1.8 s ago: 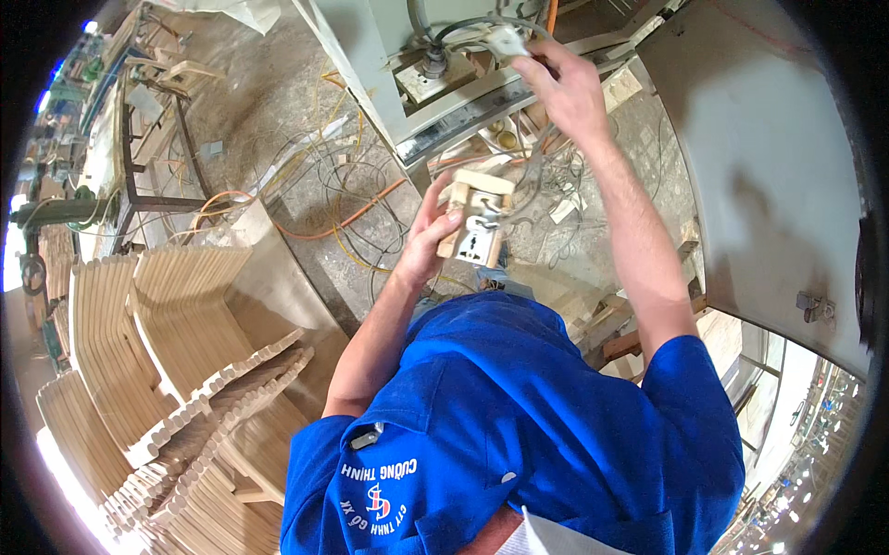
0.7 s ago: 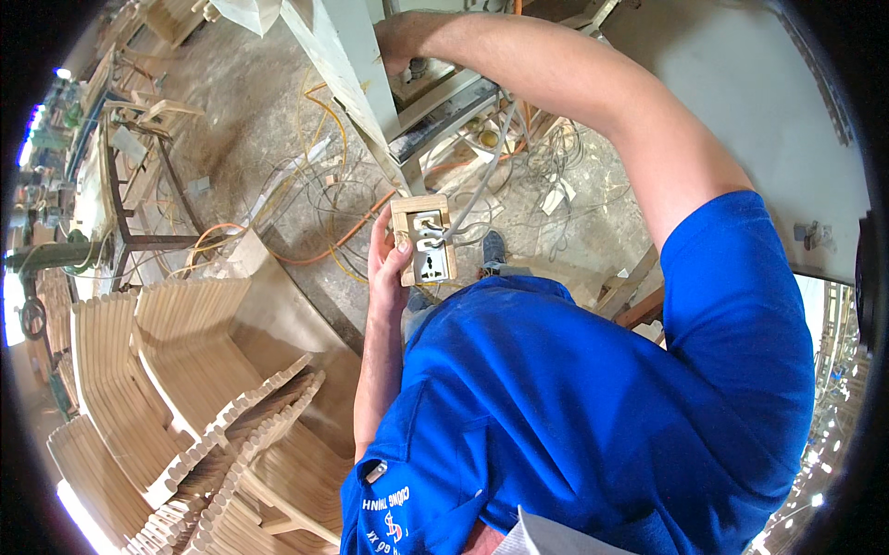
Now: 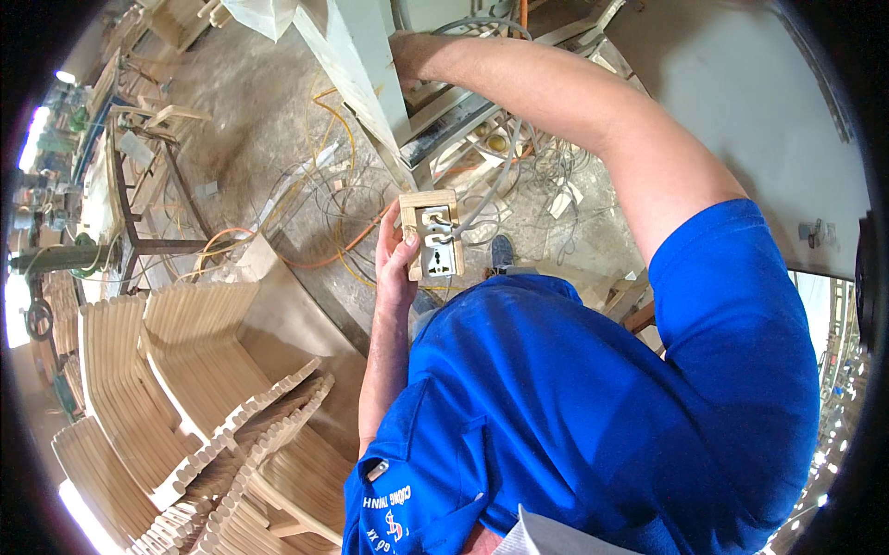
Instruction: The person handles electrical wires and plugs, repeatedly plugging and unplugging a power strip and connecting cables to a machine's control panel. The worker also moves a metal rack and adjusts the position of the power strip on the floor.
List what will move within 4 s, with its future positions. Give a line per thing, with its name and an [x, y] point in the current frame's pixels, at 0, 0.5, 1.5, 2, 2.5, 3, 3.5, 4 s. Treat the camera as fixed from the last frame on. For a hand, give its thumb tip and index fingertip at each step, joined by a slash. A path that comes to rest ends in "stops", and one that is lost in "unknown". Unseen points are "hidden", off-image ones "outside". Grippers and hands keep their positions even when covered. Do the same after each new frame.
power strip in wooden frame: [432, 234] [438, 228] [450, 222] [455, 212] [438, 196] [403, 243] [461, 225] [485, 209]
grey electrical cabinet door: [750, 118] [750, 118] [750, 118] [750, 118] [795, 78] outside [738, 220] [756, 149]
left hand: [415, 238]/[404, 202] [419, 232]/[410, 198] [433, 224]/[418, 189] [439, 208]/[452, 191] [431, 187]/[441, 176] [396, 241]/[404, 226] [446, 227]/[452, 193] [478, 206]/[475, 172]
right hand: [403, 83]/[383, 76] [416, 89]/[406, 81] [441, 73]/[435, 71] [455, 87]/[456, 78] [772, 245]/[776, 245] [548, 191]/[621, 156] [779, 281]/[774, 277] [538, 197]/[534, 190]

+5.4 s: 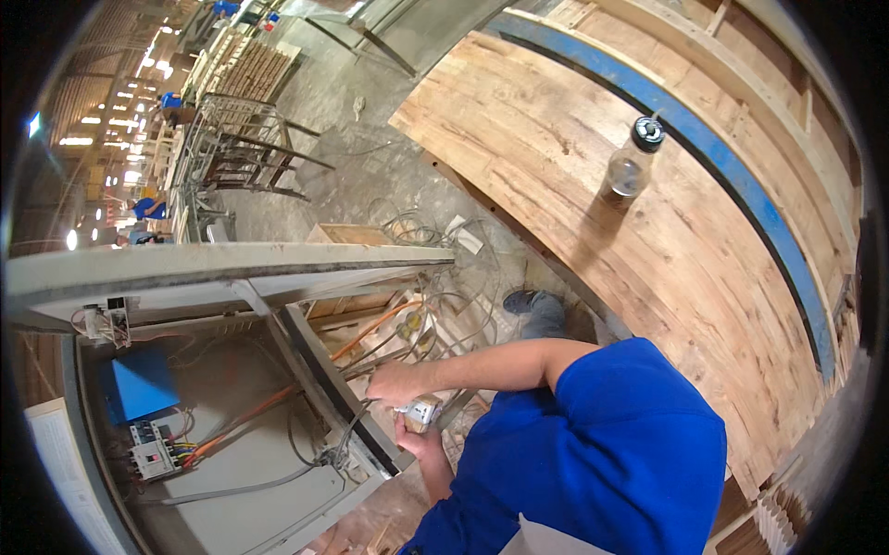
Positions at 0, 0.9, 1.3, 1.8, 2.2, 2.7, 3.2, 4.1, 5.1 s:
power strip in wooden frame: [415, 409] [444, 414] [443, 418] [444, 418] [448, 421] [444, 427] [427, 412] [456, 422] [478, 427]
grey electrical cabinet door: [236, 277] [236, 277] [236, 277] [236, 277] [236, 277] [236, 277] [236, 277] [305, 285] [263, 456]
left hand: [397, 415]/[399, 399] [440, 425]/[431, 423] [437, 429]/[429, 426] [442, 431]/[432, 425] [447, 435]/[438, 429] [440, 440]/[432, 434] [420, 426]/[415, 420] [451, 432]/[449, 425] [464, 425]/[460, 416]
right hand: [386, 407]/[385, 396] [342, 456]/[342, 454] [346, 467]/[347, 462] [353, 471]/[355, 468] [353, 469]/[356, 464] [353, 460]/[343, 456] [394, 392]/[397, 381] [455, 305]/[436, 296] [383, 461]/[370, 430]

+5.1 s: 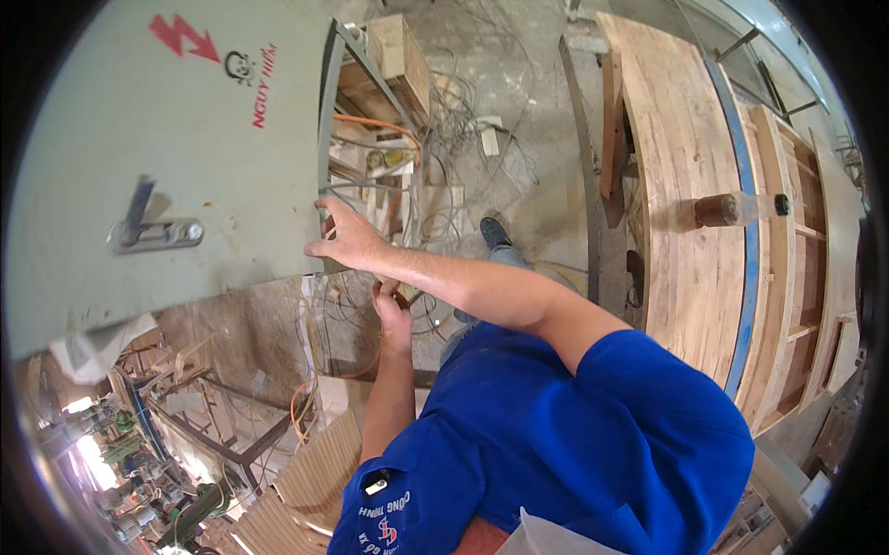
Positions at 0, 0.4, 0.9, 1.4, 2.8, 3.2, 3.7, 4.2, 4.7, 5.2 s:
power strip in wooden frame: [399, 290] [405, 258] [433, 238] [451, 187] [418, 153] [382, 185] [401, 186] stops
grey electrical cabinet door: [174, 160] [209, 194] stops
left hand: [389, 278]/[389, 267] [394, 261]/[394, 250] [426, 242]/[417, 234] [447, 189]/[441, 189] [449, 298]/[444, 294] [445, 317]/[440, 312] [436, 334]/[432, 332] [435, 338]/[432, 336] [433, 275]/[429, 271] [433, 281]/[428, 277]
right hand: [312, 252]/[320, 207] [411, 236]/[407, 231] [467, 242]/[464, 221] [453, 210]/[476, 180] [434, 159]/[429, 136] [397, 188]/[391, 178] [412, 194]/[411, 172] [417, 199]/[411, 181] [419, 199]/[414, 183] [423, 191]/[421, 181]

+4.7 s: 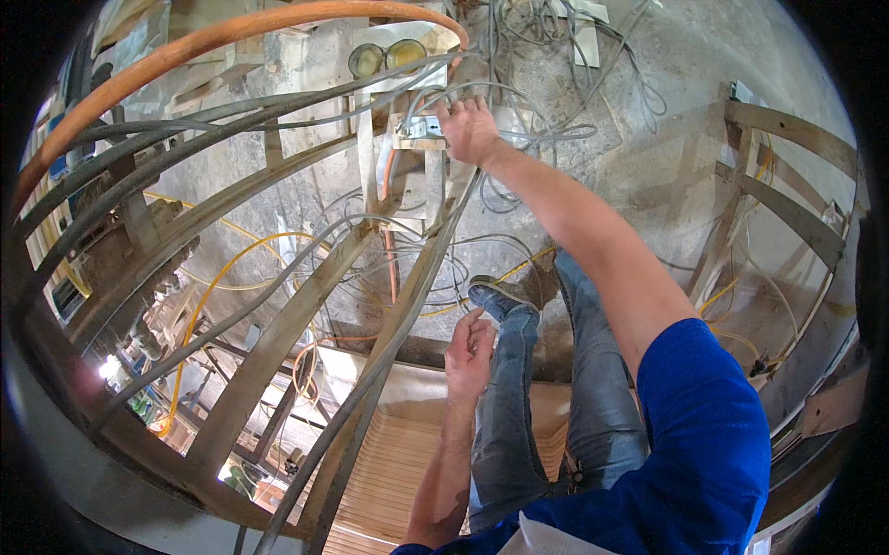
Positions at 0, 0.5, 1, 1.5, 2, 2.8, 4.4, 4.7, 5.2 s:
left hand: [490, 329]/[480, 310] [488, 342]/[479, 322] [478, 304]/[475, 291] [412, 145]/[402, 143] [424, 134]/[415, 137] [428, 145]/[413, 138] [489, 398]/[483, 392] [483, 379]/[479, 371] [501, 314]/[485, 311]
right hand: [457, 140]/[447, 108] [465, 129]/[461, 106] [448, 139]/[452, 108] [453, 147]/[451, 115] [458, 149]/[458, 115] [457, 145]/[459, 117] [593, 255]/[605, 224] [591, 294]/[600, 274] [588, 266]/[593, 253]

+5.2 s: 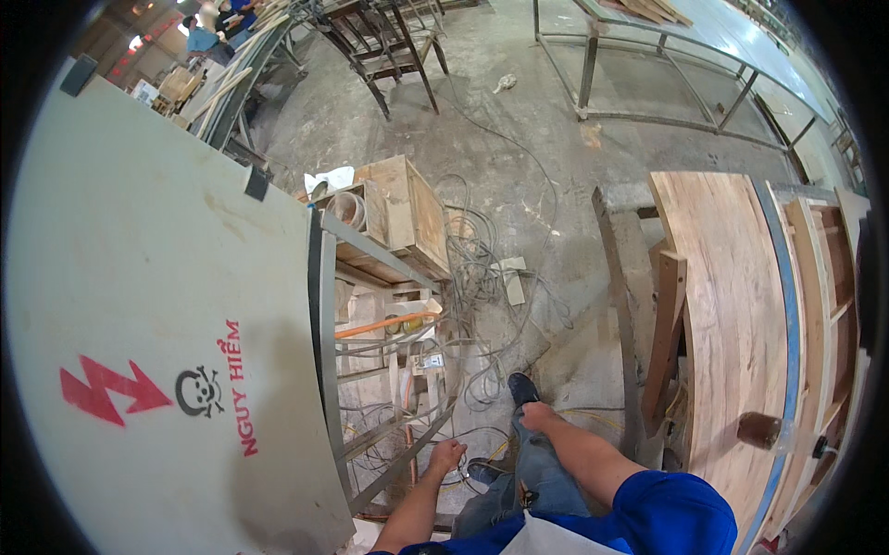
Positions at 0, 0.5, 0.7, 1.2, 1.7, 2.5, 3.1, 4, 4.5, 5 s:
left hand: [466, 446]/[459, 449] [478, 413]/[475, 411] [479, 367]/[477, 367] [486, 196]/[484, 211] [458, 132]/[458, 138] [448, 217]/[447, 220] [495, 368]/[487, 372] [419, 400]/[415, 401] [414, 363]/[412, 357] [414, 366]/[413, 362]
right hand: [521, 418]/[526, 411] [494, 321]/[498, 314] [528, 195]/[532, 191] [628, 126]/[636, 123] [637, 212]/[643, 205] [632, 200]/[632, 192] [637, 186]/[640, 182] [463, 322]/[464, 320] [439, 359]/[439, 351] [440, 368]/[436, 352]

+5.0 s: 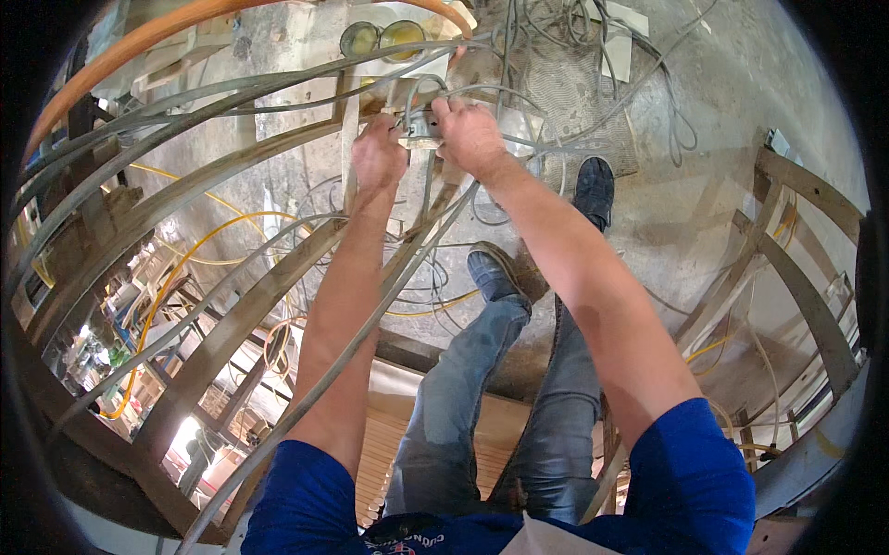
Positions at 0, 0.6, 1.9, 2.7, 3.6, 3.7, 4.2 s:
left hand: [389, 134]/[389, 126] [414, 133]/[406, 133] [420, 134]/[410, 132] [403, 153]/[386, 152] [473, 507]/[466, 488] outside unknown
right hand: [443, 147]/[440, 113] [444, 148]/[447, 114] [440, 152]/[448, 122] [463, 136]/[476, 109] unknown

